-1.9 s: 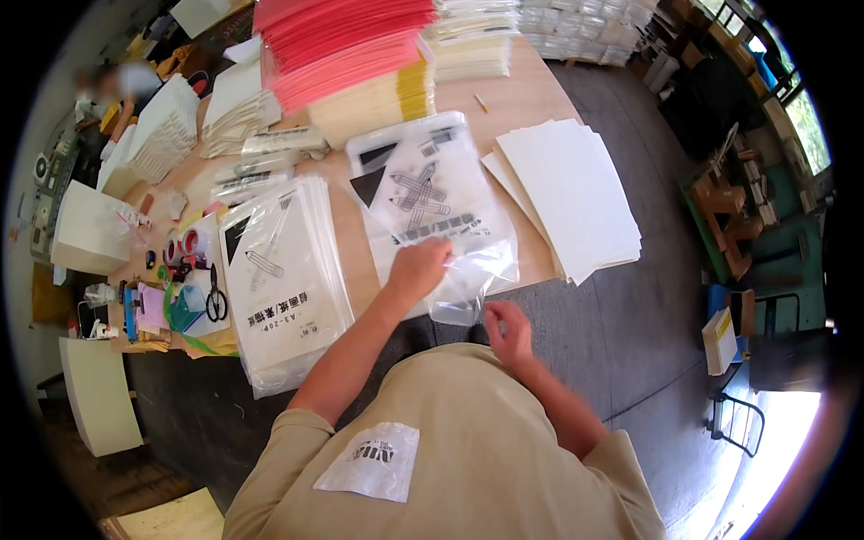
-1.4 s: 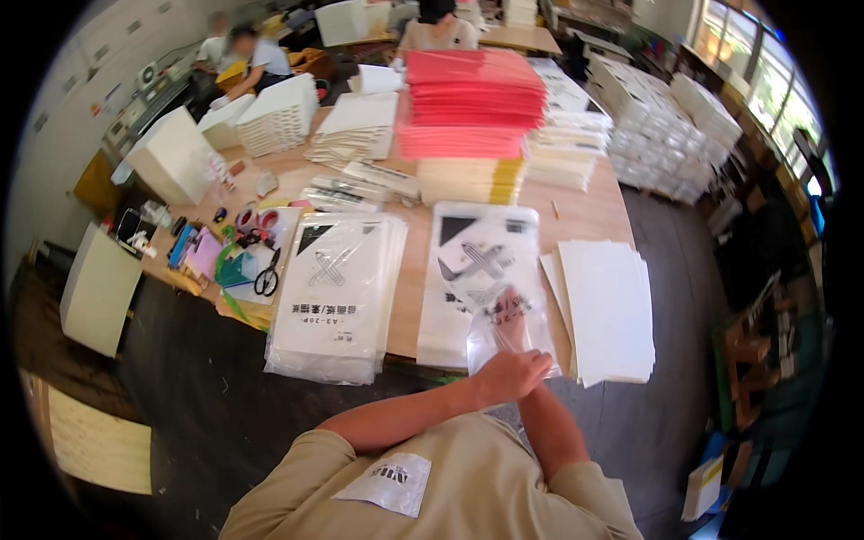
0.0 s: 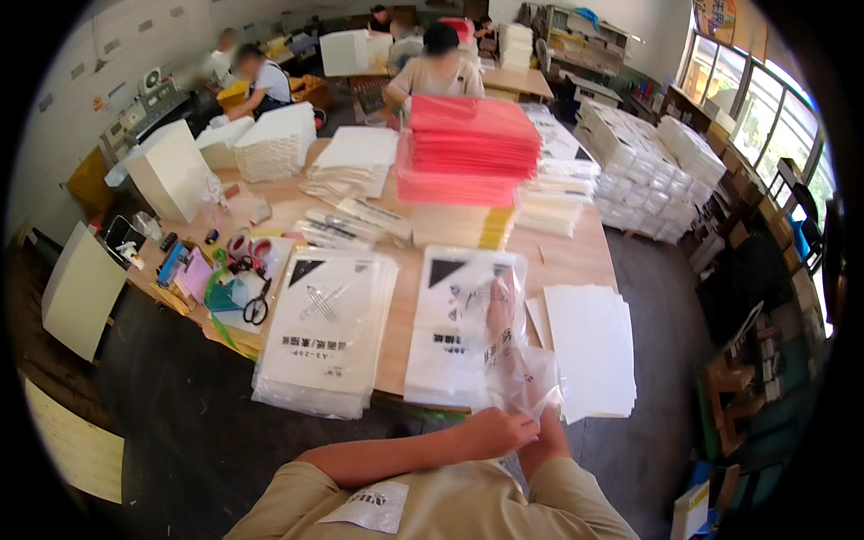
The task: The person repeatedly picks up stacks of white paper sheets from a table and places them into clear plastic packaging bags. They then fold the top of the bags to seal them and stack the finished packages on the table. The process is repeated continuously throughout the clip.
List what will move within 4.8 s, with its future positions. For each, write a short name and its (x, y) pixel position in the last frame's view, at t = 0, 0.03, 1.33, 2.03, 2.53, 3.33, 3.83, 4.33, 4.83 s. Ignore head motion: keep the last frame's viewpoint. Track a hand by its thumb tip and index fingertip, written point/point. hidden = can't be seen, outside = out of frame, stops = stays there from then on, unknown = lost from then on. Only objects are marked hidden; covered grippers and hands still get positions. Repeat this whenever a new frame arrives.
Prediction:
clear printed plastic bag: (502, 331) (508, 331) (472, 337) (454, 326) stops
bundle of white paper sheets: (591, 348) (591, 348) (591, 348) (591, 348) (581, 347) (582, 343) (581, 361) (575, 359) (639, 313)
left hand: (534, 436)/(530, 424) (531, 437)/(526, 424) (425, 305)/(434, 309) (390, 278)/(386, 275) (542, 409)/(538, 411) (564, 366)/(561, 371) (551, 386)/(546, 380) (556, 387)/(549, 367) (615, 406)/(618, 358)
right hand: (504, 293)/(512, 278) (500, 290)/(507, 276) (470, 373)/(482, 351) (593, 423)/(593, 421) (605, 404)/(603, 396) (605, 401)/(602, 396) (636, 395)/(617, 403) (608, 378)/(597, 378) (622, 366)/(611, 357)

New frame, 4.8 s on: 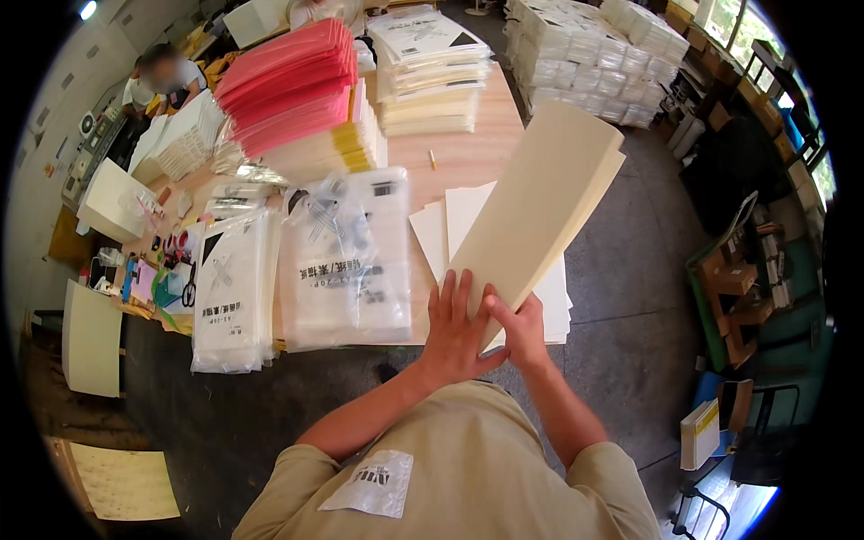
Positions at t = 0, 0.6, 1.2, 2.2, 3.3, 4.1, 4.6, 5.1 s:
clear printed plastic bag: (335, 259) (335, 259) (333, 264) (331, 271) (367, 257) (379, 247) (376, 274) (349, 274)
bundle of white paper sheets: (536, 216) (464, 249) (488, 289) (394, 377) (384, 255) (368, 253) (375, 278) (349, 278)
left hand: (505, 350)/(488, 285) (449, 322)/(418, 260) (348, 350)/(343, 333) (366, 332)/(360, 328) (354, 383)/(357, 378) (329, 366)/(315, 344) (315, 363)/(316, 360) (309, 349)/(308, 347)
right hand: (492, 298)/(491, 282) (477, 332)/(475, 311) (496, 349)/(502, 338) (409, 425)/(419, 416) (367, 284)/(381, 287) (363, 272)/(368, 276) (374, 288)/(384, 287) (370, 286)/(401, 277)

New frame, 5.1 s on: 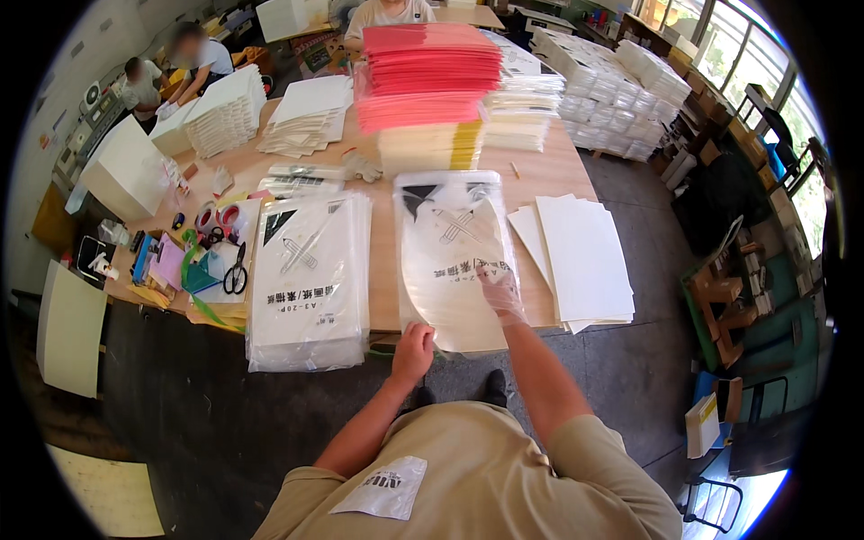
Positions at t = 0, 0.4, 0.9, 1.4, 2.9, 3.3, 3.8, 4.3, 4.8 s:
clear printed plastic bag: (456, 263) (456, 270) (452, 290) (459, 271) (357, 256) (308, 282) (308, 280) (311, 274) (311, 274)
bundle of white paper sheets: (456, 267) (456, 273) (452, 292) (460, 271) (354, 250) (306, 276) (308, 274) (313, 268) (313, 268)
clear printed plastic bag: (443, 253) (443, 253) (443, 253) (443, 253) (443, 253) (443, 253) (443, 253) (443, 253) (490, 226)
left hand: (433, 334)/(432, 333) (411, 353)/(410, 348) (404, 376)/(389, 354) (409, 325)/(411, 323) (310, 326)/(301, 309) (271, 337)/(263, 325) (270, 330)/(246, 319) (419, 346)/(414, 329) (437, 334)/(436, 332)
right hand: (481, 274)/(503, 269) (473, 309)/(489, 276) (488, 392)/(487, 384) (524, 317)/(517, 328) (427, 301)/(428, 290) (361, 326)/(365, 325) (416, 353)/(418, 350) (505, 341)/(504, 326) (501, 337)/(500, 322)

